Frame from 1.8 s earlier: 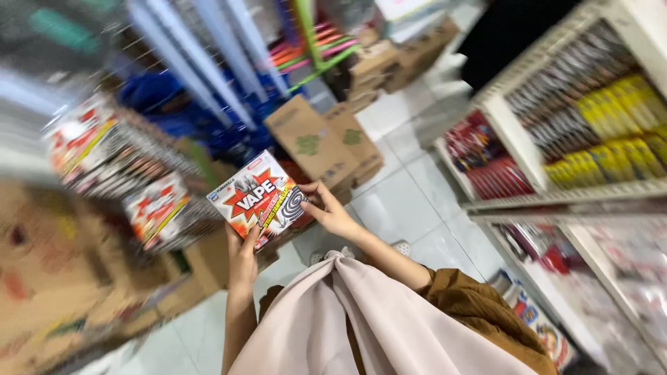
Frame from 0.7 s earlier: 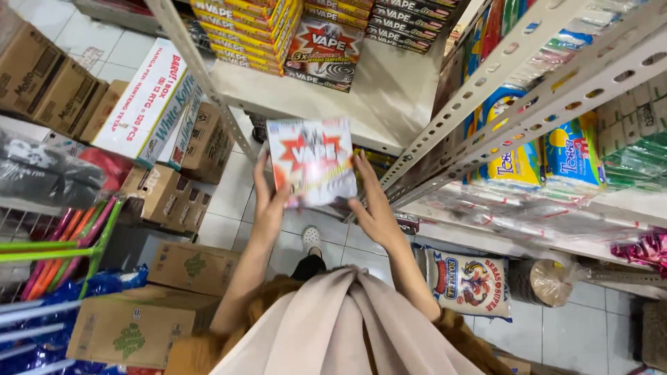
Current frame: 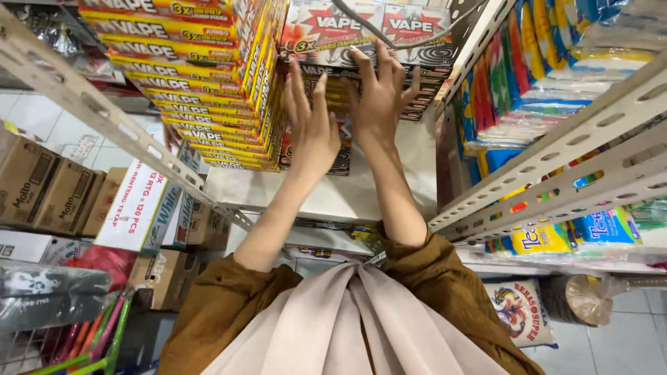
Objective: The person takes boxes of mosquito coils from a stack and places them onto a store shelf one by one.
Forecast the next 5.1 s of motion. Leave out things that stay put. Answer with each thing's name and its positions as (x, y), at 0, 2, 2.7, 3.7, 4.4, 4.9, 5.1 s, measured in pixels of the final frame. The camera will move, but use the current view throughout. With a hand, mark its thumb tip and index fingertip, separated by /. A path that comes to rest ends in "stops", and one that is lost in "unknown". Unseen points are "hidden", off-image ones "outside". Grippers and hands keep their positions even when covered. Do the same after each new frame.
left hand: (327, 113)/(321, 72) (360, 84)/(353, 58) (306, 261)/(289, 234) outside outside outside outside
right hand: (346, 82)/(352, 55) (367, 181)/(376, 139) (322, 254)/(320, 224) (178, 367)/(164, 357) outside outside outside

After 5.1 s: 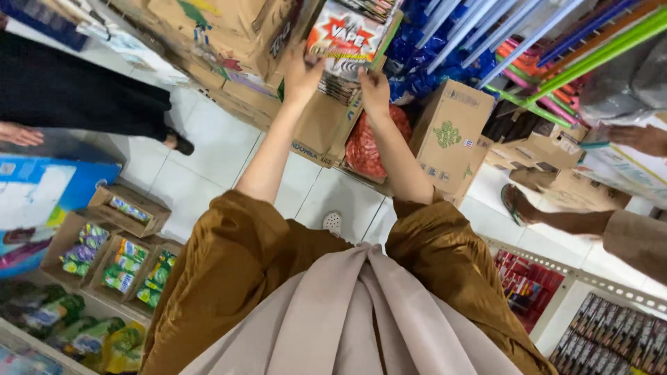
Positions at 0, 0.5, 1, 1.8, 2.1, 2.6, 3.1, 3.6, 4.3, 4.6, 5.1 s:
VAPE mosquito coil box: (345, 40) (402, 158) (511, 324) outside outside outside hidden hidden hidden hidden hidden
VAPE mosquito coil box: hidden (342, 39) (342, 39) (342, 39) (342, 39) (342, 39) (342, 39) (342, 39) (342, 39) (342, 39) (343, 13)
left hand: (327, 54)/(309, 30) (376, 178)/(374, 148) (486, 319)/(504, 300) outside outside outside outside (575, 359)/(606, 352) (447, 214)/(458, 196) (370, 113)/(370, 81) (317, 41)/(304, 17)
right hand: (361, 70)/(364, 74) (424, 191)/(428, 177) (534, 350)/(585, 357) outside outside outside outside outside (501, 210)/(511, 198) (411, 131)/(419, 116) (345, 56)/(369, 47)

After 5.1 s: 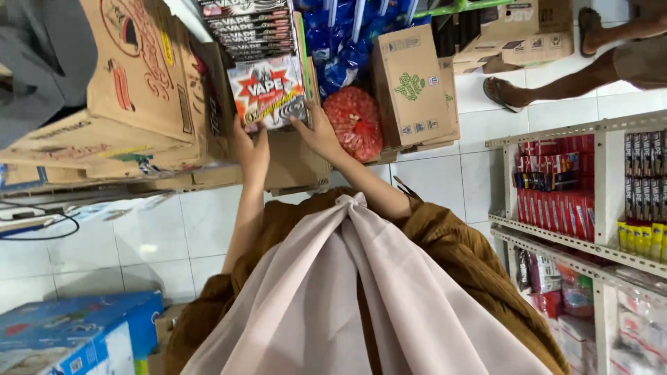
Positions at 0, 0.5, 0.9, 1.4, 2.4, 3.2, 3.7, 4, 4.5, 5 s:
VAPE mosquito coil box: (269, 93) (343, 113) (514, 198) outside outside hidden hidden hidden hidden hidden
VAPE mosquito coil box: hidden (259, 95) (259, 95) (259, 95) (259, 95) (259, 95) (259, 95) (259, 95) (259, 95) (294, 76)
left hand: (263, 124)/(240, 112) (316, 137)/(304, 107) (451, 197)/(458, 155) (612, 243)/(623, 213) outside outside outside (577, 187)/(588, 174) (437, 161)/(436, 142) (291, 116)/(262, 100)
right hand: (293, 119)/(307, 97) (365, 135)/(375, 129) (442, 203)/(483, 167) (626, 251)/outside outside outside outside (635, 192)/outside (485, 138)/(490, 109) (328, 128)/(320, 105)

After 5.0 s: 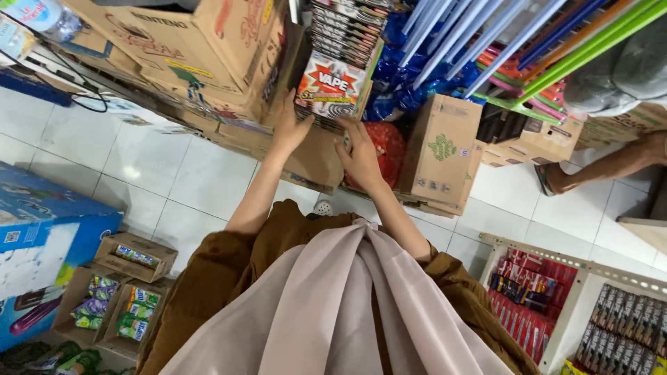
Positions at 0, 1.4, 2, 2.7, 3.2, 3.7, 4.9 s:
VAPE mosquito coil box: (331, 85) (447, 211) outside outside outside stops
left hand: (311, 119)/(293, 91) (421, 213)/(431, 193) (593, 374)/(603, 353) outside outside outside outside
right hand: (339, 144)/(342, 121) (467, 228)/(511, 216) outside outside outside outside outside

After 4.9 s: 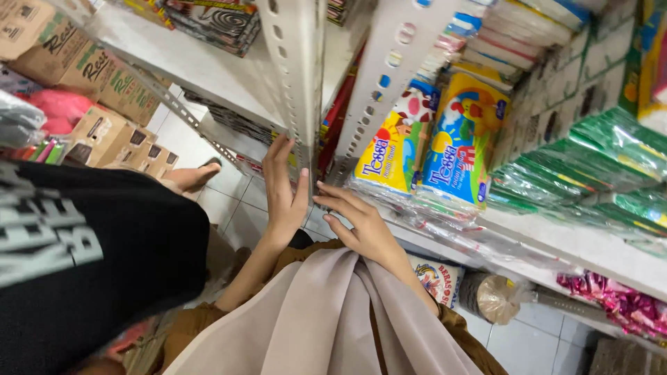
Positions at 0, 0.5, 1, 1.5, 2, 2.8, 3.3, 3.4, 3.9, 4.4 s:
left hand: (305, 169)/(291, 139) (278, 182)/(267, 157) (241, 211)/(229, 192) (120, 244)/(103, 231) outside outside outside outside outside outside
right hand: (328, 219)/(316, 199) (302, 231)/(297, 196) (270, 238)/(258, 207) (166, 243)/(138, 218) (1, 318)/outside outside outside outside outside outside

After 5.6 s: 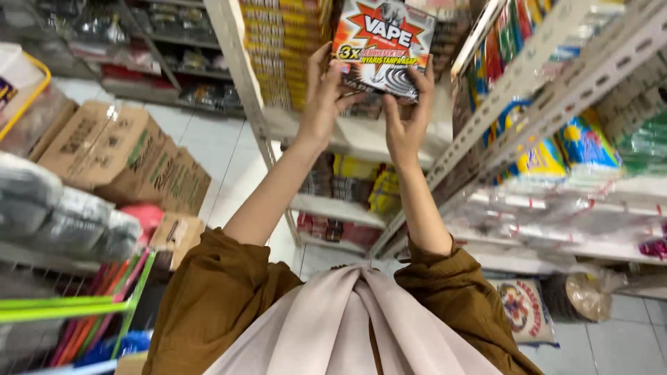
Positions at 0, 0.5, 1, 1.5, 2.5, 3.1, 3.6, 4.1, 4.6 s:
VAPE mosquito coil box: (382, 44) outside hidden hidden hidden hidden hidden hidden hidden
VAPE mosquito coil box: outside outside outside outside outside outside outside (189, 281) (297, 149)
left hand: (335, 65)/(330, 45) (384, 21)/outside (375, 93)/(372, 47) (264, 279)/(253, 265) outside outside outside (203, 299)/(193, 281) (280, 176)/(275, 149)
right hand: (386, 94)/(410, 68) outside unknown

